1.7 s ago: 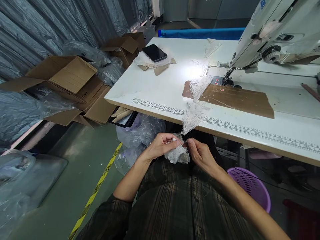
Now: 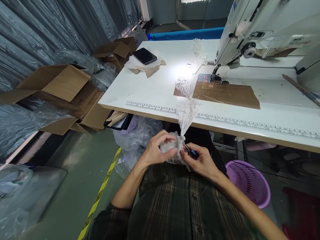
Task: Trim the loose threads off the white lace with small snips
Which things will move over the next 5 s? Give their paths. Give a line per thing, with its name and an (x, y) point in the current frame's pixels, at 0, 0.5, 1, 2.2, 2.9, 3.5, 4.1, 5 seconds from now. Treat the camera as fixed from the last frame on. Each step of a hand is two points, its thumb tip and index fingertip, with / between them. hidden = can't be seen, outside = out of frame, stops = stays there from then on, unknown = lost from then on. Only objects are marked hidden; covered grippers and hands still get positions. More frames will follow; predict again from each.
small blue-handled thread snips: (191, 151) (187, 142) (181, 137) (201, 139) (187, 140) (181, 140) (190, 149) (195, 152)
chain of white lace pieces: (186, 112) (186, 113) (186, 111) (191, 107) (182, 112) (181, 112) (181, 112) (192, 110)
bunch of white lace pieces: (174, 151) (179, 155) (176, 153) (169, 142) (177, 155) (175, 154) (176, 156) (176, 157)
left hand: (178, 152)/(179, 145) (184, 145)/(182, 145) (179, 140)/(179, 142) (193, 164)/(187, 166) (182, 148)/(181, 146) (180, 143)/(180, 146) (182, 147)/(180, 138) (185, 147)/(185, 134)
right hand: (180, 153)/(180, 157) (189, 144)/(188, 153) (184, 138)/(183, 147) (188, 140)/(191, 139) (192, 142)/(185, 152) (183, 140)/(183, 150) (182, 150)/(186, 150) (184, 153)/(184, 156)

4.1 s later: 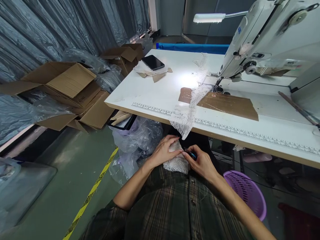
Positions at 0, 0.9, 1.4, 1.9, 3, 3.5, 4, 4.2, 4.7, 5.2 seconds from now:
small blue-handled thread snips: (190, 154) (196, 156) (187, 150) (184, 147) (204, 148) (196, 170) (195, 149) (189, 150) (183, 149) (183, 149)
chain of white lace pieces: (185, 117) (196, 116) (194, 121) (193, 120) (200, 111) (191, 123) (189, 123) (190, 123) (190, 121) (191, 120)
bunch of white lace pieces: (177, 160) (178, 160) (179, 161) (177, 160) (173, 146) (175, 171) (179, 164) (179, 163) (177, 162) (177, 162)
left hand: (183, 151)/(181, 142) (188, 150)/(188, 138) (186, 154)/(184, 153) (183, 150)/(181, 152) (194, 164)/(189, 168) (181, 151)/(194, 154) (188, 156)/(184, 155) (186, 155)/(185, 155) (182, 152)/(182, 155) (182, 151)/(181, 156)
right hand: (183, 154)/(187, 155) (186, 157)/(185, 160) (191, 149)/(191, 161) (185, 147)/(186, 157) (191, 147)/(195, 145) (181, 170)/(178, 167) (199, 147)/(190, 160) (192, 149)/(187, 160) (183, 149)/(187, 160) (182, 152)/(186, 160)

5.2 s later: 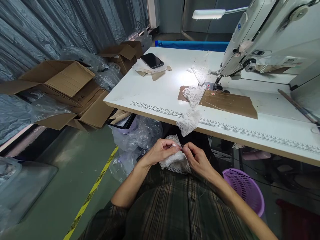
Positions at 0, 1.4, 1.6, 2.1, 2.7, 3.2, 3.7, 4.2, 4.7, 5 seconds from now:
small blue-handled thread snips: (182, 147) (190, 162) (188, 154) (180, 141) (187, 151) (202, 147) (198, 157) (189, 147) (185, 144) (184, 143)
chain of white lace pieces: (190, 119) (185, 116) (184, 114) (185, 115) (184, 115) (185, 115) (190, 108) (186, 113) stops
bunch of white lace pieces: (175, 160) (173, 166) (176, 161) stops
left hand: (181, 150)/(180, 154) (179, 149)/(182, 148) (183, 150)/(179, 148) (179, 146)/(178, 147) (180, 147)/(179, 149) (185, 141)/(183, 144) (183, 143)/(184, 135) (184, 147)/(183, 147) (183, 145)/(180, 148) (184, 146)/(180, 150)
right hand: (181, 150)/(185, 158) (176, 163)/(179, 167) (188, 151)/(183, 157) (181, 141)/(183, 152) (179, 152)/(182, 157) (192, 145)/(192, 146) (186, 155)/(188, 158) (191, 147)/(188, 156) (187, 143)/(185, 152) (185, 145)/(188, 154)

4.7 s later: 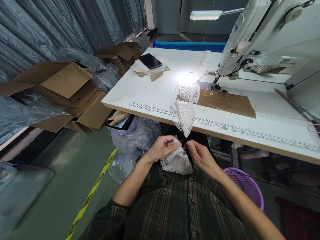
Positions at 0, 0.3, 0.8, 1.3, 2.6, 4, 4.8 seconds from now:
small blue-handled thread snips: (185, 144) (184, 144) (202, 140) (190, 174) (184, 141) (191, 163) (185, 142)
bunch of white lace pieces: (177, 160) (176, 161) (178, 161) (174, 152) (177, 160) stops
left hand: (183, 146)/(180, 149) (183, 147)/(180, 150) (179, 154)/(180, 143) (161, 131)/(184, 135) (184, 142)/(182, 145) (172, 147)/(186, 139) (182, 144)/(182, 147)
right hand: (186, 143)/(185, 153) (184, 146)/(187, 155) (190, 137)/(187, 137) (181, 175)/(179, 179) (185, 140)/(185, 149) (180, 162)/(182, 168) (185, 140)/(185, 151)

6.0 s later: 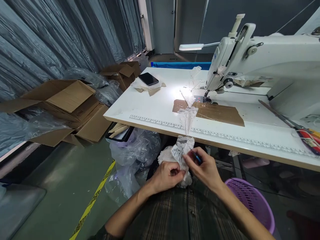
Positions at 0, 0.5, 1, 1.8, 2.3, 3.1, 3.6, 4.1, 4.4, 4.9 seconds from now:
small blue-handled thread snips: (197, 158) (190, 179) (180, 158) (185, 156) (188, 156) (192, 166) (198, 154) (194, 177) (186, 161) (180, 158)
chain of white lace pieces: (187, 120) (183, 131) (183, 130) (184, 129) (184, 129) (184, 129) (190, 122) (185, 132) stops
bunch of white lace pieces: (171, 159) (173, 179) (176, 173) (176, 172) (176, 173) (175, 173) (169, 156) (174, 177) (176, 174) (176, 173)
left hand: (184, 173)/(178, 181) (177, 158)/(186, 160) (179, 164)/(180, 164) (180, 163)/(180, 164) (179, 160)/(180, 164) (181, 157)/(177, 148) (192, 175)/(189, 175) (180, 163)/(187, 163) (182, 163)/(181, 160) (180, 160)/(179, 163)
right hand: (185, 157)/(190, 159) (179, 179)/(178, 179) (180, 156)/(183, 168) (178, 156)/(179, 161) (188, 155)/(182, 161) (183, 170)/(190, 170) (187, 153)/(191, 152) (183, 179)/(182, 178) (189, 160)/(186, 170) (181, 156)/(186, 168)

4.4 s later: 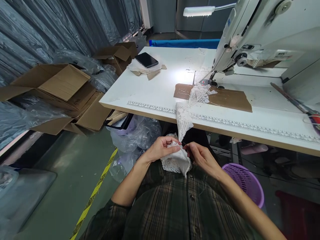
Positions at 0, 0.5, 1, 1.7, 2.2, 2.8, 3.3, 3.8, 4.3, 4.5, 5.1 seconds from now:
small blue-handled thread snips: (186, 147) (181, 144) (180, 145) (193, 138) (188, 180) (179, 140) (179, 140) (191, 155) (199, 147) (198, 146) (190, 165)
chain of white lace pieces: (185, 117) (184, 116) (184, 115) (185, 115) (192, 119) (191, 118) (191, 115) (191, 115) (203, 110) (203, 109) (189, 121)
bunch of white lace pieces: (176, 160) (175, 159) (175, 160) (177, 160) (174, 161) (175, 159) (175, 159) (174, 158) (170, 144) (178, 159) (174, 163)
left hand: (182, 150)/(181, 147) (180, 147)/(179, 150) (180, 147)/(179, 151) (181, 153)/(181, 143) (174, 142)/(186, 141) (180, 143)/(179, 145) (180, 142)/(177, 146) (181, 140)/(179, 132) (189, 163)/(184, 168) (186, 156)/(183, 161) (181, 155)/(185, 154)
right hand: (189, 146)/(186, 156) (181, 143)/(186, 154) (180, 144)/(182, 154) (181, 137)/(183, 137) (178, 187)/(179, 190) (181, 139)/(182, 150) (180, 140)/(184, 150) (182, 156)/(187, 156) (188, 145)/(191, 145) (184, 145)/(189, 144) (179, 166)/(178, 168)

